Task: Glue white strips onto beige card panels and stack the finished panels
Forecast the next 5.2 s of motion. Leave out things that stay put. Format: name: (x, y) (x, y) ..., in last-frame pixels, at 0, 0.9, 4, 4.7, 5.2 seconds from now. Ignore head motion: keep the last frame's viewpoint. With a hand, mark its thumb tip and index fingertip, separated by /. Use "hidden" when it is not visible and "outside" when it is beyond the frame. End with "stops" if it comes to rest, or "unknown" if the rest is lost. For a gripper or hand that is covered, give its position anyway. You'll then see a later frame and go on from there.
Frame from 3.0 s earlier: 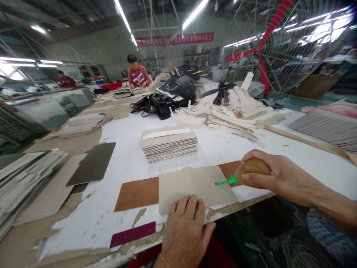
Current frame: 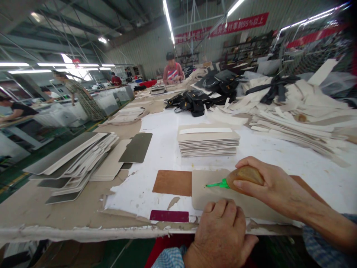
amber glue bottle with green nozzle: (243, 179) hidden hidden hidden outside
white strip: hidden hidden hidden (261, 98) (243, 209)

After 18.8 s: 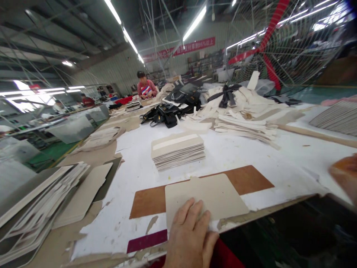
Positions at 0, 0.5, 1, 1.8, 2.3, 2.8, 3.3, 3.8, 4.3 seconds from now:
amber glue bottle with green nozzle: (346, 167) (334, 170) (326, 173) (281, 190) (269, 186) (256, 182) (260, 180) (251, 179) (253, 178)

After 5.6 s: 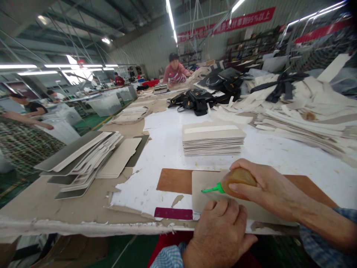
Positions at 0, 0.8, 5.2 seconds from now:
amber glue bottle with green nozzle: (237, 182) (238, 181) outside
right hand: (231, 182)/(234, 181) (231, 181)/(234, 179) (286, 228)/(288, 237)

